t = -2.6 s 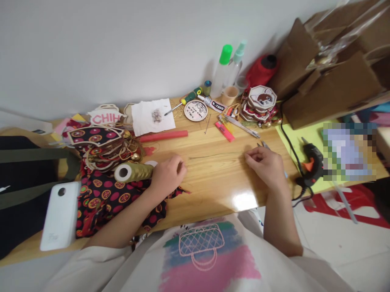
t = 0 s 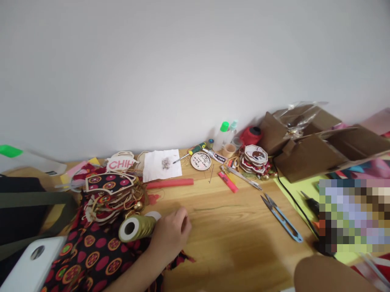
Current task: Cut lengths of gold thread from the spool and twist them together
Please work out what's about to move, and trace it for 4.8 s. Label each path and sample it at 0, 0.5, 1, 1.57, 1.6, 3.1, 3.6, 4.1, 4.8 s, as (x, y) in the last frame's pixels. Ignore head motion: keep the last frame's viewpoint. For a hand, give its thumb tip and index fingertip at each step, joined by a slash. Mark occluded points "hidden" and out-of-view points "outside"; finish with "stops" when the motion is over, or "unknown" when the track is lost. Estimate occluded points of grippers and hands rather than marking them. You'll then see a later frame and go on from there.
blue thread snips: (282, 217) (282, 217) (282, 217) (279, 211) (280, 211) (209, 249) (207, 243) stops

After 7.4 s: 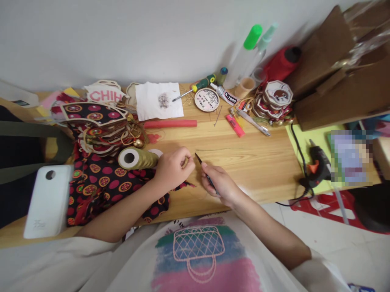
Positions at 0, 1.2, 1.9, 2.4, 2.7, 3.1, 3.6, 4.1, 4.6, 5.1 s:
blue thread snips: (207, 177) (276, 155) (272, 146) stops
length of gold thread: hidden hidden hidden (208, 166) (207, 165) (213, 162) (227, 158) (225, 156) (222, 153) (222, 154)
left hand: (188, 160)/(188, 163) (192, 162)/(192, 166) (198, 165)/(198, 167) (201, 168)/(201, 169) (201, 167)/(201, 170) (198, 166)/(198, 169) (192, 162)/(193, 165) (189, 162)/(190, 165) (186, 161)/(185, 164) (185, 160)/(185, 164)
right hand: (200, 161)/(205, 176) (268, 161)/(275, 164) (239, 165)/(235, 163) (215, 169)/(211, 165) (213, 166)/(211, 167) (226, 162)/(224, 165) (259, 160)/(257, 161) (261, 160)/(258, 161) (256, 157)/(255, 158) (255, 157)/(254, 159)

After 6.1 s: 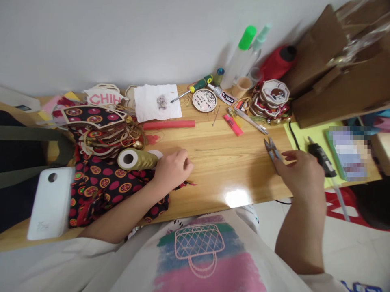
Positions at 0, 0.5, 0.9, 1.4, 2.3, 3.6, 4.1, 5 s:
blue thread snips: (274, 154) (274, 158) (281, 162) (218, 173) (210, 178) stops
right hand: (275, 159)/(279, 157) (270, 166)/(277, 160) (270, 163)/(273, 164) (216, 174)/(218, 188) (202, 161)/(203, 178) stops

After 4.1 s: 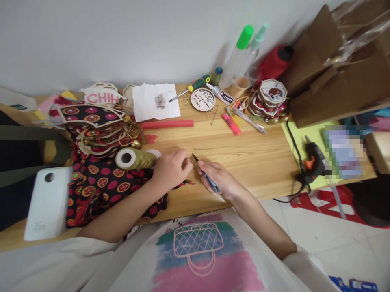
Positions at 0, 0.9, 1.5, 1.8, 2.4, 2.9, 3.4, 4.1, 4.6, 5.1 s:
blue thread snips: (207, 176) (207, 176) (213, 183) (214, 183) (216, 181) (218, 183) (232, 166) (218, 160) (225, 158) (218, 157)
left hand: (185, 160)/(184, 163) (185, 161)/(184, 164) (199, 159)/(202, 159) (201, 160)/(194, 166) (199, 159)/(194, 168) (199, 162)/(193, 170) (197, 160)/(194, 167) (204, 169)/(200, 177) stops
right hand: (197, 159)/(200, 174) (198, 159)/(201, 175) (208, 170)/(206, 185) (209, 170)/(207, 185) (212, 168)/(209, 184) (213, 171)/(210, 186) (238, 158)/(224, 169) (202, 167)/(204, 171) (211, 162)/(213, 167) (203, 163)/(206, 168)

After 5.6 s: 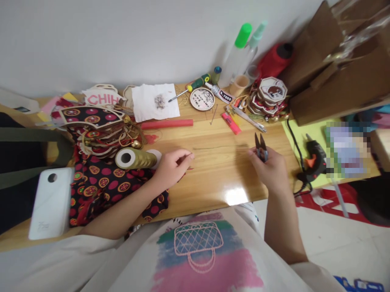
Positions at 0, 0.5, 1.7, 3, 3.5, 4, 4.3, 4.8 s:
blue thread snips: (261, 150) (261, 148) (262, 147) (253, 157) (240, 159) (238, 157) (239, 156) (276, 153)
left hand: (194, 157)/(193, 162) (188, 156)/(188, 163) (196, 164)/(199, 154) (196, 164)/(199, 153) (196, 164)/(200, 153) (196, 164)/(198, 152) (196, 164)/(198, 152) (191, 159)/(197, 149)
right hand: (247, 152)/(250, 155) (249, 150)/(251, 153) (250, 149)/(252, 152) (252, 156)/(250, 150) (246, 162)/(244, 149) (245, 161)/(244, 145) (245, 160)/(245, 145) (263, 150)/(260, 155)

